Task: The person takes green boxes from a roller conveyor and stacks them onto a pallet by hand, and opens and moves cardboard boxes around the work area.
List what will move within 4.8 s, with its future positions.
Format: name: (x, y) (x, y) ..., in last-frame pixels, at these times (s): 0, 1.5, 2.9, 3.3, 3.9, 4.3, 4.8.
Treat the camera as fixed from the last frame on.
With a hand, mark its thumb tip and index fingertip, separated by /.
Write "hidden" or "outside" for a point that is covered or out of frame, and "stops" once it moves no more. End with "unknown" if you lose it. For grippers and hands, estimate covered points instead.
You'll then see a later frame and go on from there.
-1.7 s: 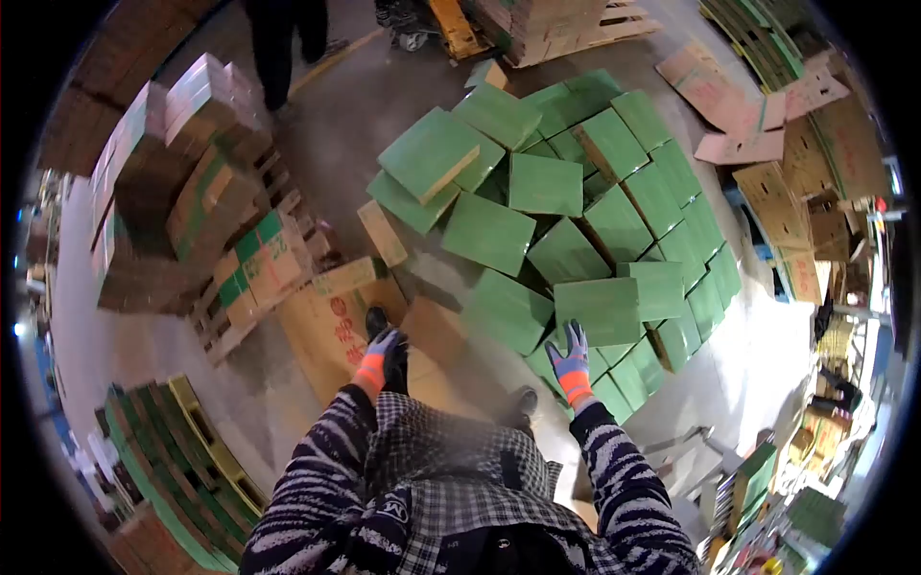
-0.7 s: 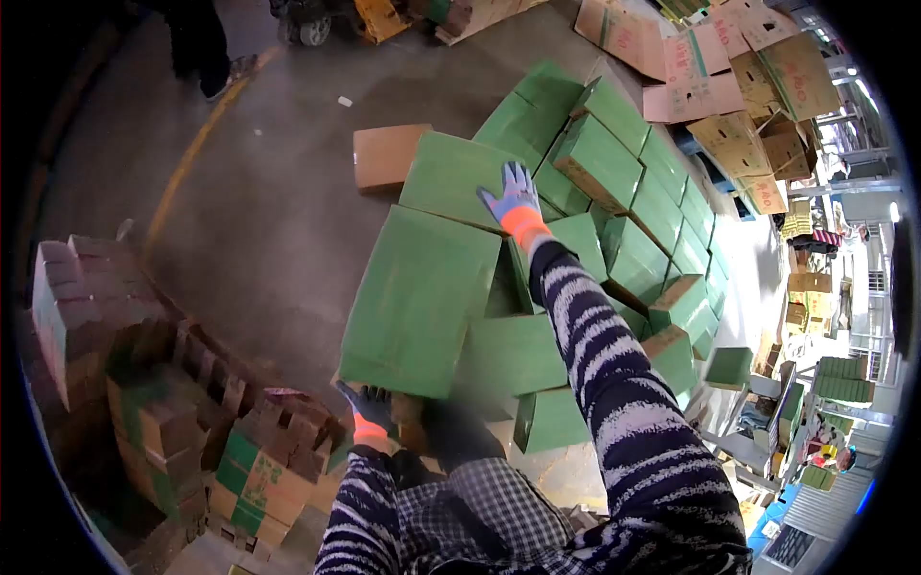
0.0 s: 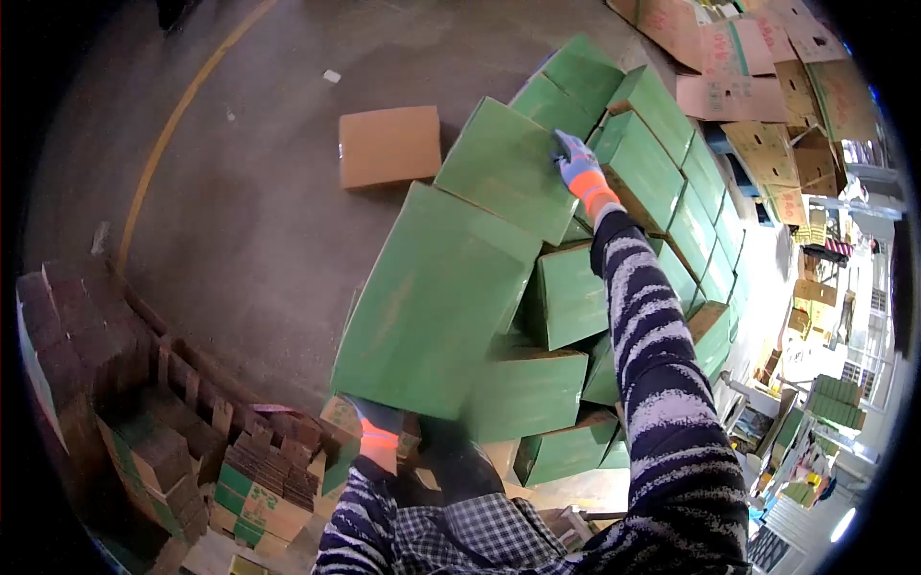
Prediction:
green box: (439, 295) (424, 270) (371, 86) (422, 89) (437, 51) (554, 23) (551, 98)
green box: (511, 165) (540, 172) stops
green box with brown sides: (389, 147) (389, 147) (389, 147) (413, 136) (425, 52) outside (648, 42)
left hand: (358, 373)/(376, 357) (316, 357)/(299, 343) (320, 78)/(321, 76) (399, 127)/(398, 115) (386, 61)/(388, 35) outside (588, 23)/(612, 35)
right hand: (562, 156)/(558, 131) (469, 156)/(462, 123) (347, 141)/(409, 173) (355, 131)/(405, 167) (370, 97)/(420, 119) (523, 12)/(532, 68) (533, 90)/(526, 117)

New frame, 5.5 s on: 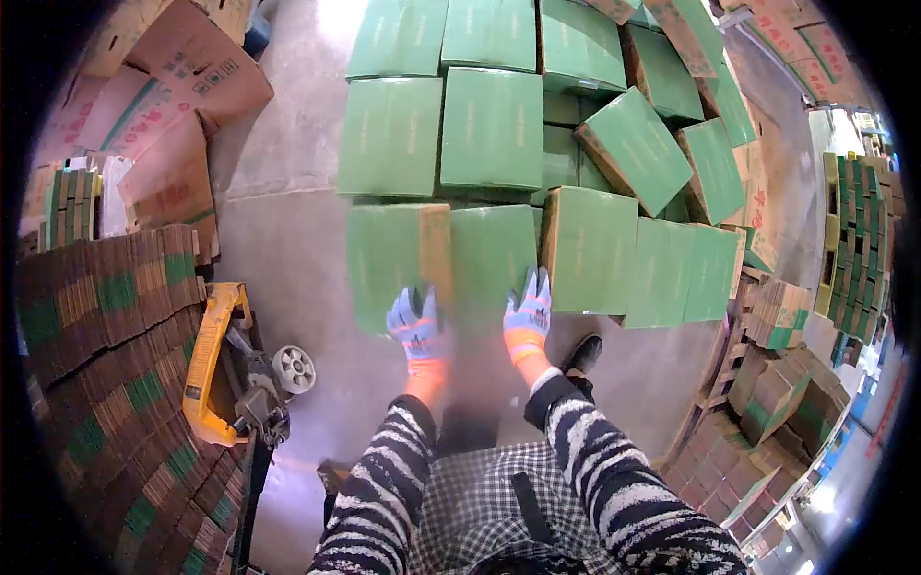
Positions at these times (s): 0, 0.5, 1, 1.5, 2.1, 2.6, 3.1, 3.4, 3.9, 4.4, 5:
green box: (494, 266) (490, 276) (472, 251) (486, 257) stops
green box with brown sides: (399, 266) (402, 251) (401, 250) (420, 257) stops
green box: (635, 151) (635, 151) (635, 151) (635, 151) (655, 149) (626, 142) (589, 140) stops
green box: (711, 170) (711, 170) (711, 170) (711, 170) (711, 170) (711, 170) (711, 170) (717, 166) (722, 169) (677, 170) (677, 170)
green box with brown sides: (737, 263) (737, 263) (737, 263) (737, 263) (737, 263) (737, 263) (737, 263) (737, 263) (737, 263) (737, 263) (763, 250)
left hand: (440, 318)/(428, 289) (432, 307)/(421, 269) (418, 300)/(390, 273) (428, 305)/(405, 297) (594, 287)/(590, 238) (588, 298)/(590, 249) (603, 320)/(605, 268) (600, 336)/(606, 281) (605, 337)/(611, 279) (601, 333)/(612, 279) (739, 306)/(729, 275)
right hand: (513, 300)/(537, 271) (501, 351)/(505, 335) (501, 323)/(490, 314) (677, 192)/(698, 194) (702, 166)/(704, 168) (658, 176)/(657, 207) (680, 191)/(699, 175) (712, 220)/(740, 195) (720, 198)/(747, 179) (728, 202)/(749, 195) (759, 278)/(771, 269)

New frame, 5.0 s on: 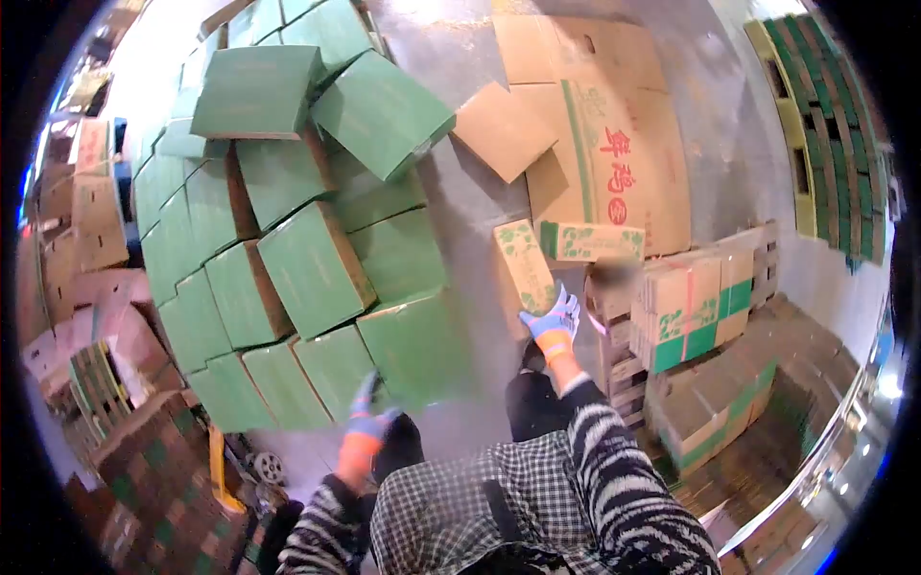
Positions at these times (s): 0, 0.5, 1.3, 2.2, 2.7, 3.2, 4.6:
green box with brown sides: (524, 273) (487, 281) (404, 236) (405, 255) stops
green box: (256, 92) (256, 92) (256, 92) (256, 92) (256, 92) (256, 92) (306, 205)
green box: (187, 126) (187, 126) (187, 126) (187, 126) (187, 126) (187, 126) (212, 176)
left hand: (393, 405)/(372, 373) (463, 301)/(421, 281) (349, 235)/(327, 215) (283, 205)/(252, 227) (289, 175)/(313, 182) (348, 64)/(344, 63) (350, 199)/(368, 218)
right hand: (523, 319)/(563, 287) (544, 313)/(552, 254) (456, 233)/(457, 214) (421, 122)/(437, 96) (641, 36)/(641, 41) outside (214, 139)/(225, 151)

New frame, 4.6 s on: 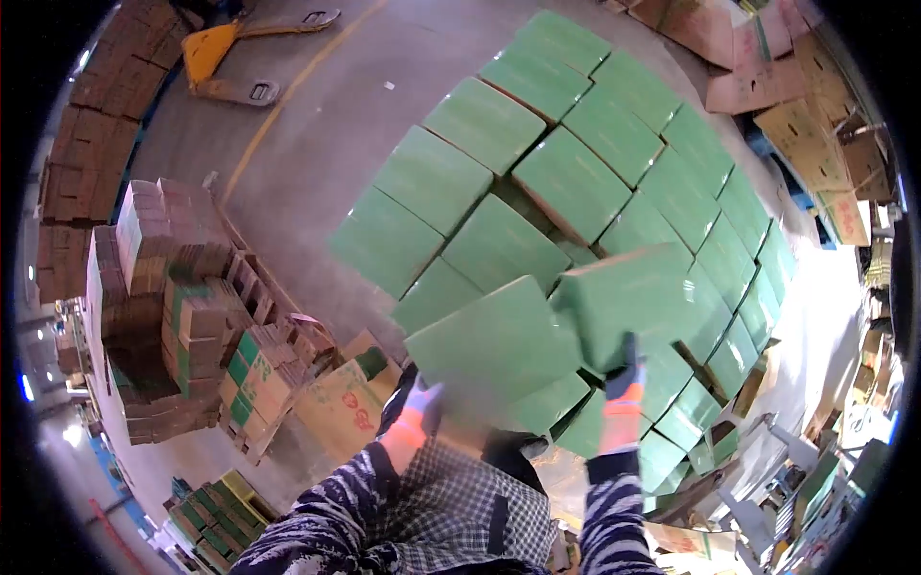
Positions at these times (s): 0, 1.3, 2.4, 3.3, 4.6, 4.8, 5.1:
green box: (489, 352) (381, 233) stops
green box: (633, 302) (442, 144) stops
green box: (817, 484) (817, 484) (814, 467) (488, 355) (441, 285) stops
green box: hidden hidden (826, 513) (578, 265) (503, 191) stops
left hand: (446, 382)/(440, 365) (476, 303)/(467, 287) (817, 461)/(814, 456) (415, 386)/(442, 368) (444, 364)/(456, 356) (480, 386)/(495, 374) (505, 397)/(514, 384)
right hand: (635, 344)/(625, 332) (637, 505)/(643, 505) (812, 500)/(809, 495) (571, 311)/(605, 294) (589, 438)/(602, 422) (588, 454)/(601, 431) (581, 444)/(595, 420)

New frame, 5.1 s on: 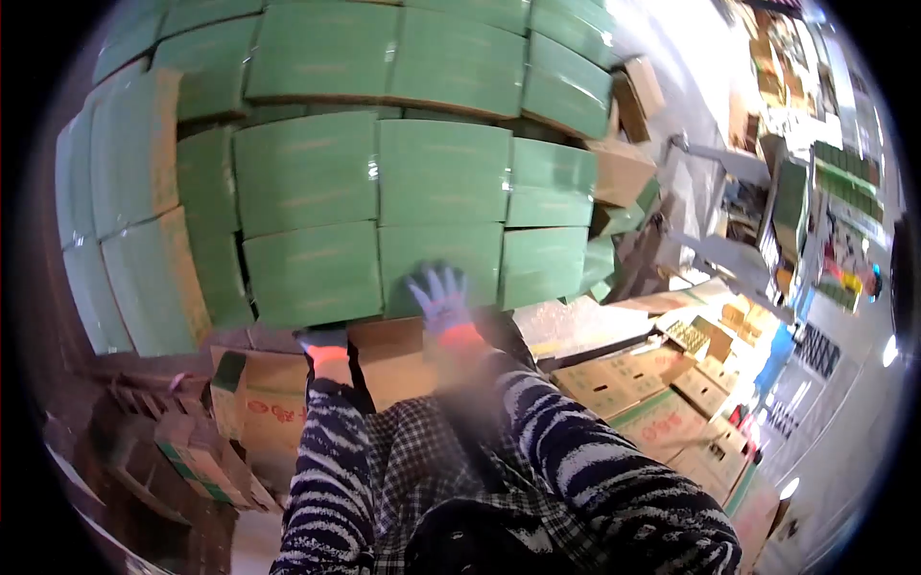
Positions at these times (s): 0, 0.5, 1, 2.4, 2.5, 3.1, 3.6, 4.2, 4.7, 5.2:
green box with brown sides: (227, 388) (227, 388) (227, 388) (227, 388) (227, 388) (227, 388) (227, 388) (227, 388) (232, 384) (240, 466)
green box with brown sides: (391, 359) (391, 359) (391, 359) (391, 359) (391, 359) (391, 359) (391, 359) (391, 359) (400, 363) (412, 360)
green box: (789, 208) (789, 208) (789, 208) (789, 208) (788, 203) (752, 217) (271, 340) (212, 292) stops
green box: hidden hidden hidden (815, 249) (814, 244) (805, 213) (267, 136) (197, 132) stops
left hand: (317, 319)/(314, 299) (375, 336)/(404, 334) (415, 325)/(418, 313) (779, 181)/(760, 174) (803, 192)/(784, 184) (766, 249)/(728, 205) (251, 434)/(261, 380) (244, 384)/(213, 403) (238, 384)/(210, 375) (253, 498)/(227, 508)
right hand: (424, 315)/(413, 277) (544, 294)/(538, 282) (577, 328)/(577, 328) (792, 274)/(786, 273) (802, 264)/(794, 259) (782, 239)/(773, 227) (326, 219)/(369, 146) (349, 352)/(338, 340) (382, 346)/(377, 317) (406, 381)/(386, 355)

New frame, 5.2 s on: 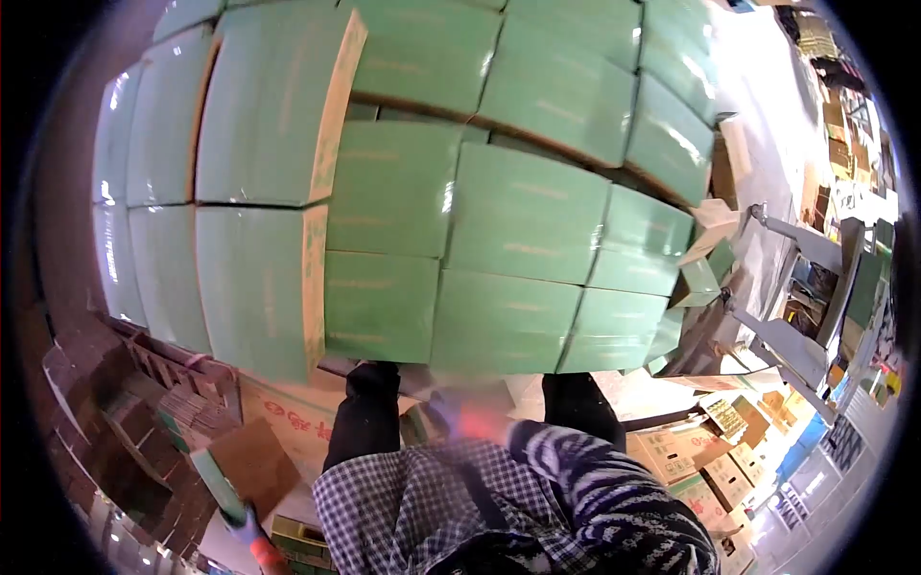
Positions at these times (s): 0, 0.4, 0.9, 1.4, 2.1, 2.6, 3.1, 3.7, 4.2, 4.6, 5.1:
green box with brown sides: (245, 467) outside (387, 337) (387, 337) (387, 337) (387, 337) (387, 337) (401, 295) (409, 297) stops
green box with brown sides: (460, 410) (576, 428) (466, 93) (466, 93) (466, 93) (466, 93) (466, 93) (407, 109) (442, 92) stops
green box: hidden (868, 305) (868, 305) (862, 277) (833, 296) (603, 399) (548, 349) (545, 344) (545, 332) (589, 335) (589, 335)
green box: hidden hidden (877, 338) (877, 338) (869, 309) (720, 253) (595, 182) (579, 212) (623, 161) (629, 171) (629, 171)
green box: hidden hidden hidden hidden hidden (863, 304) (863, 304) (863, 304) (863, 304) (833, 253) (816, 268)
left hand: (250, 503)/(218, 503) outside (391, 444)/(380, 413) (810, 279)/(800, 239) (843, 320)/(822, 285) (578, 454)/(545, 436) (416, 434)/(421, 405) (377, 380)/(389, 354) (490, 388)/(505, 360) (774, 305)/(761, 291) (822, 285)/(808, 277)
right hand: (451, 432)/(435, 400) (700, 467)/(720, 403) (724, 340)/(752, 301) (871, 321)/(880, 310) (860, 332)/(853, 321) (740, 304)/(741, 274) (651, 153)/(684, 109) (458, 76)/(488, 7) (664, 213)/(689, 178) (859, 311)/(870, 294) (860, 336)/(866, 319)

